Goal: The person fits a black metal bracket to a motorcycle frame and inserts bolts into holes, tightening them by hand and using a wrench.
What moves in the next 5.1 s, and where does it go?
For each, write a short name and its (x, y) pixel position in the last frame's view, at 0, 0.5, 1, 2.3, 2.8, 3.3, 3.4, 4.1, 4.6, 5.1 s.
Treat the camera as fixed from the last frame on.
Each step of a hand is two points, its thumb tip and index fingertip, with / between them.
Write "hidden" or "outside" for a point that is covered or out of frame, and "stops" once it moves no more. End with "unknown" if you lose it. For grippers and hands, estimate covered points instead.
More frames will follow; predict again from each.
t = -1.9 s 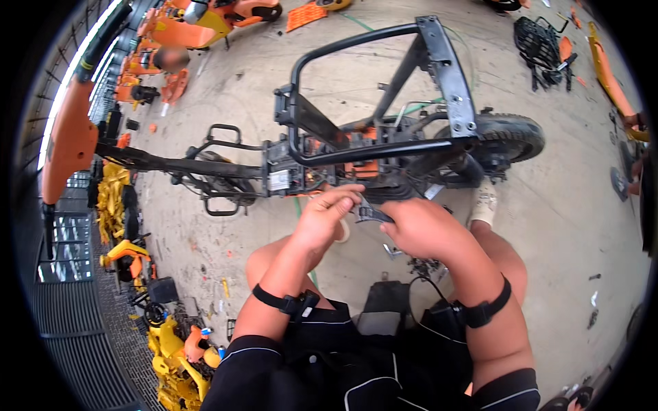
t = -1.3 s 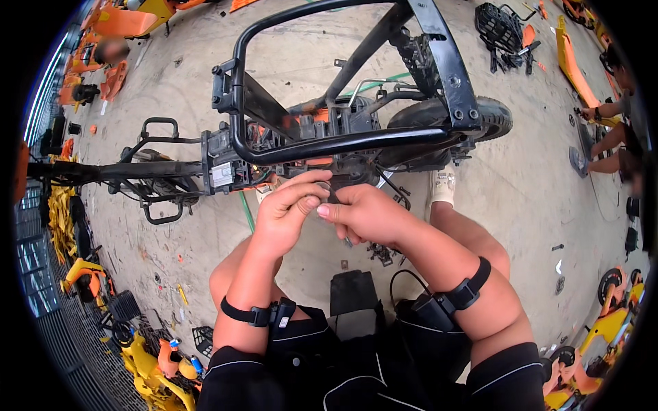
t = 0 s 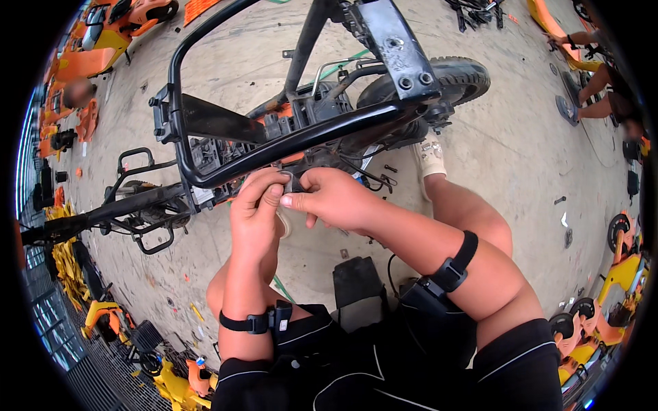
adjustable wrench with black handle: (294, 186) (297, 190) (295, 189) (301, 179) (301, 180) (296, 179) (298, 179) (309, 180) (310, 184) (310, 190)
left hand: (281, 187)/(284, 178) (288, 192)/(287, 183) (275, 183)/(276, 177) (288, 179)/(290, 172) (290, 185)/(294, 177) (284, 185)/(284, 169) (284, 181)/(282, 163) (236, 192)/(254, 171) (257, 211)/(273, 185) (254, 207)/(274, 183)
right hand: (284, 201)/(298, 204) (294, 201)/(306, 211) (297, 199)/(304, 210) (308, 192)/(308, 201) (304, 194)/(308, 201) (301, 190)/(308, 203) (301, 190)/(308, 203) (305, 191)/(308, 197) (308, 193)/(309, 196) (312, 191)/(306, 205)

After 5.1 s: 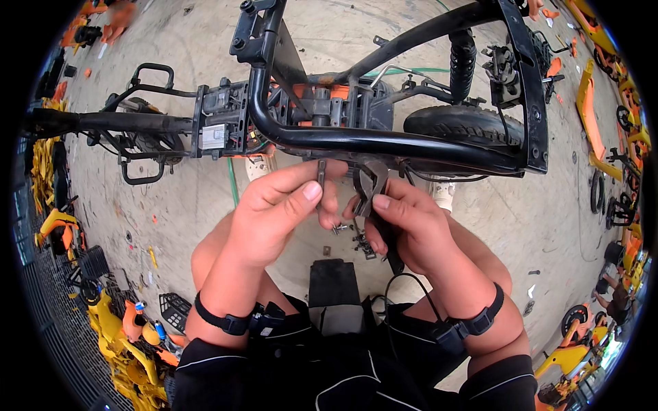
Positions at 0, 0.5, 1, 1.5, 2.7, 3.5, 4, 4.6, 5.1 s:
adjustable wrench with black handle: (372, 190) (357, 197) (355, 199) (357, 197) (350, 194) (348, 187) (349, 199) (345, 191) (342, 195)
small metal hex key: (321, 175) (332, 182) (335, 182) (340, 184) (333, 183) (333, 178) (333, 189) (328, 177) (324, 183)
left hand: (312, 185)/(338, 166) (321, 188)/(328, 175) (320, 189)/(326, 177) (325, 186)/(333, 174) (314, 186)/(320, 175) (312, 175)/(312, 172) (316, 182)/(325, 169) (315, 179)/(320, 165) (313, 182)/(319, 169)
right hand: (377, 193)/(358, 202) (361, 204)/(341, 212) (362, 208)/(336, 211) (362, 205)/(341, 210) (353, 199)/(340, 207) (342, 201)/(331, 201) (340, 221)/(333, 208) (346, 202)/(331, 212) (340, 205)/(348, 222)

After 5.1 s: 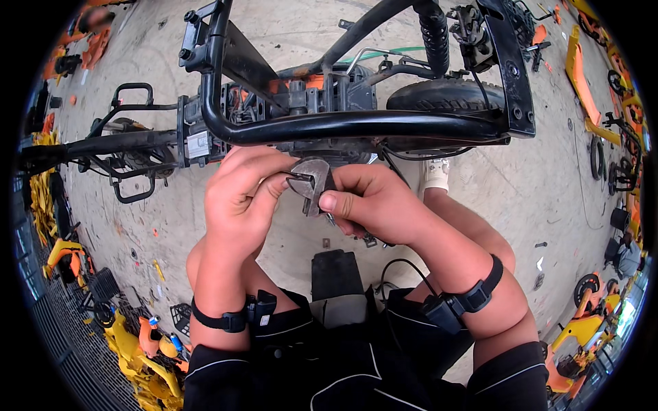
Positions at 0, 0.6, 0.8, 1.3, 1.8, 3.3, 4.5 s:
adjustable wrench with black handle: (319, 187) (315, 186) (316, 183) (319, 180) (314, 179) (314, 175) (320, 172)
small metal hex key: (297, 177) (293, 176) (295, 171) (297, 171) (292, 169) (295, 165) (292, 164)
left hand: (286, 177)/(290, 163) (283, 175)/(288, 162) (281, 172)/(287, 159) (282, 172)/(293, 156) (279, 171)/(300, 151) (290, 171)/(306, 160) (281, 162)/(286, 155)
right hand: (317, 197)/(329, 214) (314, 197)/(324, 212) (315, 193)/(323, 210) (317, 190)/(321, 207) (315, 188)/(319, 204) (316, 185)/(313, 200) (314, 185)/(322, 196)

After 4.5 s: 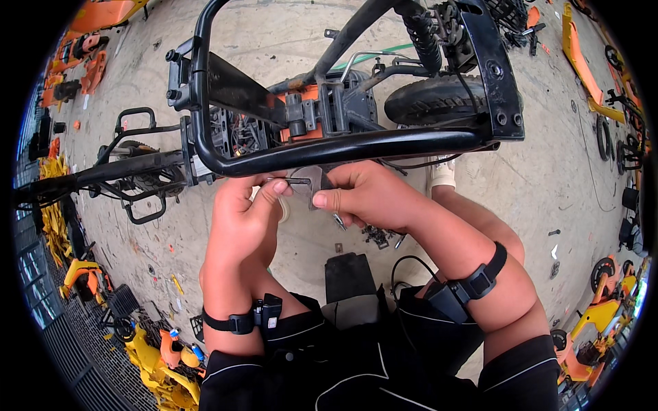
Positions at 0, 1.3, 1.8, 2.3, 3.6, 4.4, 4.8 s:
small metal hex key: (290, 181) (267, 169) (275, 173) (283, 178) (307, 174) (298, 169) (295, 171)
left hand: (280, 180)/(284, 173) (248, 152)/(264, 142) (280, 173)/(278, 160) (271, 179)/(269, 171) (298, 169)/(295, 157) (286, 165)/(288, 145) (283, 170)/(282, 151)
right hand: (313, 200)/(322, 208) (323, 191)/(313, 204) (321, 199)/(307, 208) (324, 193)/(316, 192) (325, 189)/(313, 200) (320, 185)/(315, 196) (311, 191)/(320, 200)

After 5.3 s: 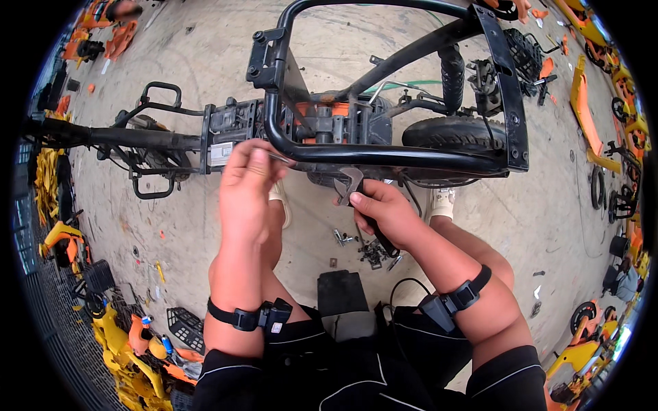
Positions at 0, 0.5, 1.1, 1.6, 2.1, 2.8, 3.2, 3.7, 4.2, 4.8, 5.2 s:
adjustable wrench with black handle: (354, 188) (342, 192) (359, 220) (380, 232) (366, 246) (351, 220) (348, 208) (344, 192) (342, 185) (336, 178) (337, 178)
small metal hex key: (276, 156) (320, 180) (323, 190) (333, 198) (333, 195) (333, 208) (332, 197) (331, 186) (331, 180) hidden hidden
left hand: (262, 148)/(271, 138) (313, 185)/(312, 177) (309, 186)/(300, 170) (321, 188)/(315, 173) (319, 186)/(314, 172) (321, 205)/(309, 189) (326, 201)/(314, 196) (320, 185)/(311, 170) (323, 169)/(316, 155) (321, 165)/(320, 146) (321, 168)/(321, 148)
right hand: (352, 193)/(340, 202) (343, 201)/(333, 208) (374, 221)/(333, 227) (404, 247)/(332, 249) (382, 260)/(327, 253) (358, 226)/(320, 219) (348, 212)/(338, 222) (336, 204)/(332, 207) (335, 197)/(343, 207) (333, 192)/(336, 176) (338, 193)/(333, 166)

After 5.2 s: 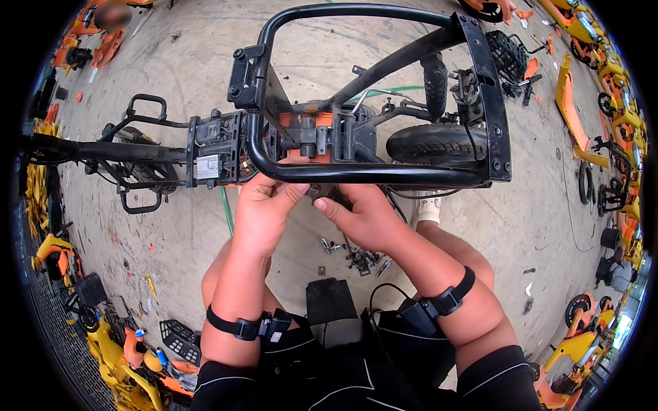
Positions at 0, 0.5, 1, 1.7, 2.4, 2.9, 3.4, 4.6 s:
right hand: (322, 206)/(317, 179) (321, 203)/(331, 209) (326, 197)/(324, 201) (320, 189)/(316, 185) (322, 187)/(316, 178) (318, 193)/(317, 177) (324, 191)/(320, 179) (324, 197)/(328, 200)

